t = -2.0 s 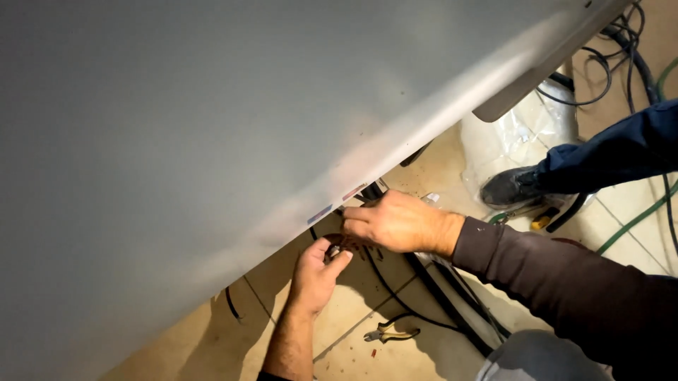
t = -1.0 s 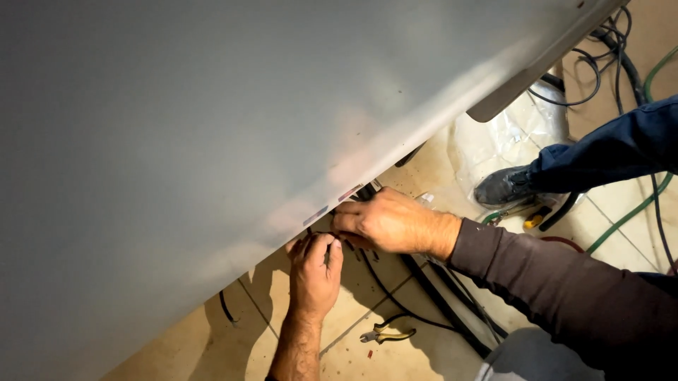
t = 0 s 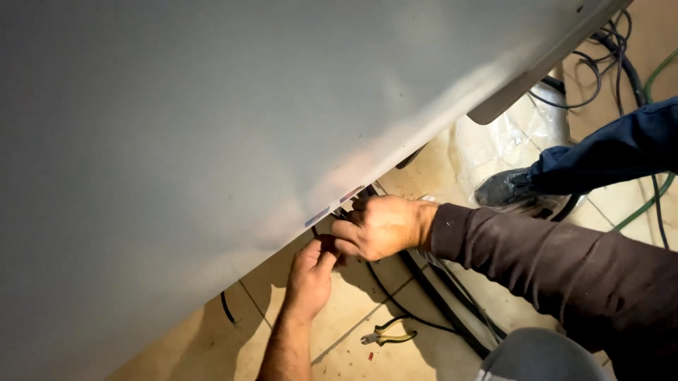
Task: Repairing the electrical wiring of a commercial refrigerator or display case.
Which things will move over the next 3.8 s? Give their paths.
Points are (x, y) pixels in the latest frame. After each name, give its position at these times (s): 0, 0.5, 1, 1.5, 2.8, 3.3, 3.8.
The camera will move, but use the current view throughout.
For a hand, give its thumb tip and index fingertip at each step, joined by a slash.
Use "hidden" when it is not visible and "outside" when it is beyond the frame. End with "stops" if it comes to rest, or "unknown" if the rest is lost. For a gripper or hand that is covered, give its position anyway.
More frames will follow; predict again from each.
cable ends with colored wires: (336, 244) (333, 234) (330, 225) (332, 207) hidden hidden hidden
left hand: (335, 252)/(345, 251) (336, 255)/(336, 251) (327, 244)/(335, 245) (330, 228)/(333, 230) unknown
right hand: (346, 241)/(352, 236) (351, 235)/(348, 229) (366, 223)/(358, 203) (345, 235)/(345, 238) (380, 228)/(389, 224) outside outside

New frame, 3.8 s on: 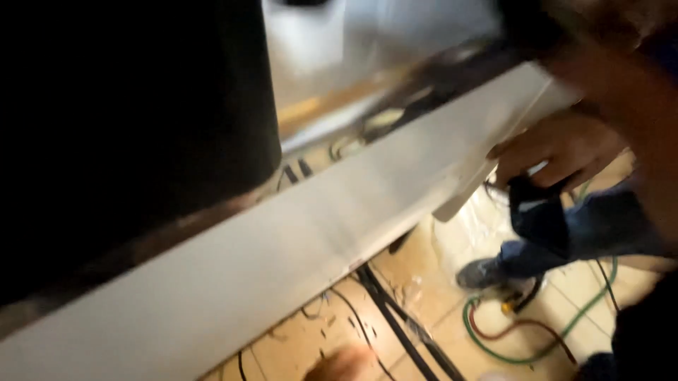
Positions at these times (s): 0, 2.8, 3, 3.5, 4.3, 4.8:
cable ends with colored wires: hidden (294, 344) (294, 344) (288, 355) (280, 360) (287, 363)
strip of black tape: hidden (421, 365) (388, 357) (291, 341) (296, 340) (284, 351)
left hand: (351, 369)/(367, 351) outside (308, 362)/(275, 363) (304, 364)/(280, 357) (288, 355)/(281, 366) (283, 361)/(277, 372)
right hand: (526, 124)/(553, 133) (415, 380)/(425, 377) (379, 372)/(379, 358) (300, 346)/(281, 342) (306, 340)/(294, 335) (303, 332)/(299, 321)

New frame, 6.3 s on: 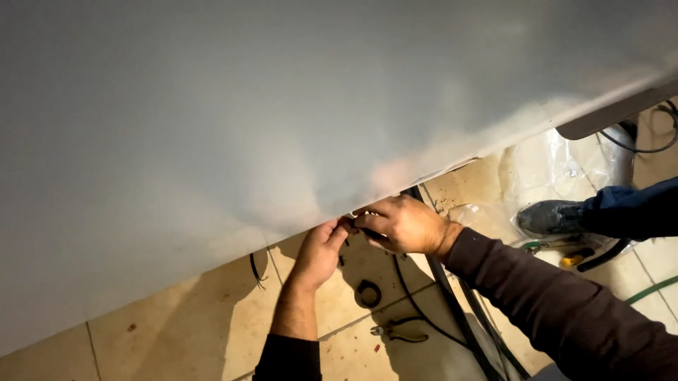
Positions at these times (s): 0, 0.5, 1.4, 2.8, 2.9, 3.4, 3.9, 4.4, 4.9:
cable ends with colored wires: (351, 222) (355, 227) (361, 229) (364, 228) (364, 230) (366, 229) (359, 232) (354, 238) (356, 238)
left hand: (351, 227)/(357, 224) (354, 233)/(353, 225) (359, 234)/(359, 232) (361, 236)/(360, 229) (361, 236)/(360, 227) (364, 239)/(366, 238) (356, 239)/(355, 232) (353, 244)/(351, 236) (351, 247)/(351, 239)
right hand: (363, 233)/(362, 222) (361, 222)/(363, 214) (376, 236)/(373, 222) (368, 227)/(375, 224) (369, 227)/(376, 224) (382, 240)/(386, 232) (372, 238)/(370, 230) (365, 240)/(365, 231) (369, 240)/(373, 240)

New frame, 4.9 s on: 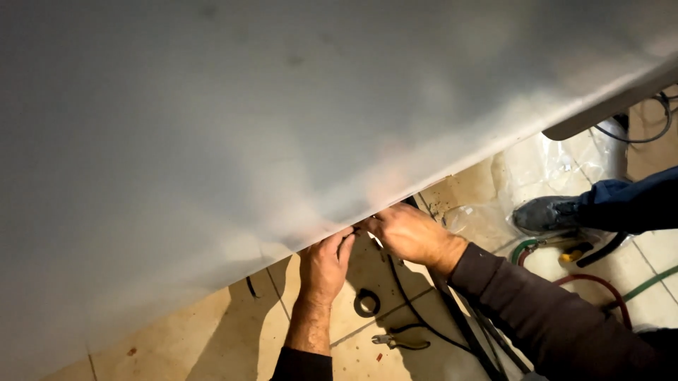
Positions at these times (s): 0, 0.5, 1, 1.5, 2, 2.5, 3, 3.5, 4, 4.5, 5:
cable ends with colored wires: (357, 230) (353, 233) (351, 232) (358, 237) (379, 229) (385, 233) (383, 235) (368, 229) (362, 223) (359, 222) (374, 221)
left hand: (353, 239)/(352, 231) (355, 247)/(351, 234) (345, 254)/(348, 242) (350, 261)/(355, 246) (354, 250)/(363, 242) (362, 255)/(361, 246) (360, 264)/(365, 256) (352, 238)/(355, 237) (353, 238)/(356, 240) (353, 246)/(350, 240) (349, 246)/(354, 235)
right hand: (370, 231)/(375, 230) (367, 231)/(368, 228) (368, 241)/(371, 235) (376, 246)/(376, 239) (409, 237)/(407, 216) (395, 243)/(395, 234) (395, 239)/(399, 238) (413, 218)/(412, 213) (378, 236)/(376, 231) (368, 231)/(371, 227) (387, 229)/(392, 224)

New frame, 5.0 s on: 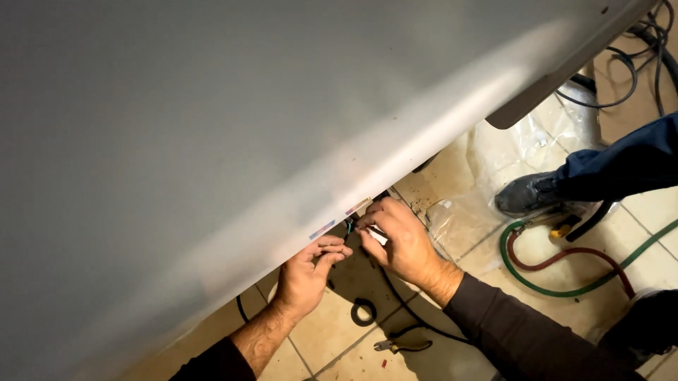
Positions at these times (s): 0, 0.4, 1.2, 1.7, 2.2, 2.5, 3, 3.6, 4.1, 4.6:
cable ends with colored wires: (351, 228) (338, 236) (332, 245) (342, 238) (344, 240) (342, 236) (349, 237) (345, 237) (346, 245) (341, 245)
left hand: (338, 258)/(340, 246) (334, 256)/(330, 246) (326, 245)/(332, 239) (337, 262)/(338, 251) (335, 253)/(337, 247) (345, 261)/(347, 259) (334, 243)/(342, 247) (346, 255)/(337, 248) (345, 258)/(348, 253) (349, 263)/(337, 257)
right hand: (362, 233)/(364, 227) (355, 247)/(348, 240) (345, 259)/(341, 248) (353, 236)/(355, 230) (354, 241)/(353, 234) (348, 239)/(348, 238) (370, 233)/(360, 231) (362, 243)/(352, 219) (355, 247)/(353, 236) (354, 254)/(347, 235)

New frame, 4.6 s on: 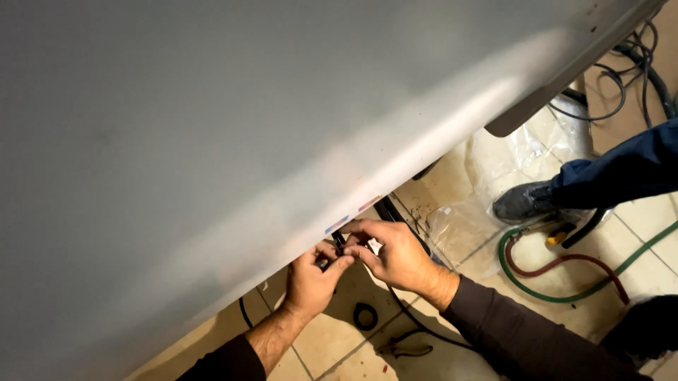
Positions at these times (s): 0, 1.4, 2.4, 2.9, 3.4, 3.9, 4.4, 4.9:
left hand: (347, 262)/(336, 256) (351, 259)/(348, 244) (344, 260)/(338, 262) (340, 261)/(338, 255) (341, 255)/(340, 248) (341, 255)/(342, 249) (346, 260)/(341, 256) (344, 262)/(337, 252)
right hand: (355, 253)/(349, 234) (362, 248)/(358, 225) (353, 247)/(349, 244) (353, 247)/(354, 244) (349, 253)/(350, 237) (350, 253)/(349, 248) (353, 261)/(353, 255) (356, 256)/(353, 250)

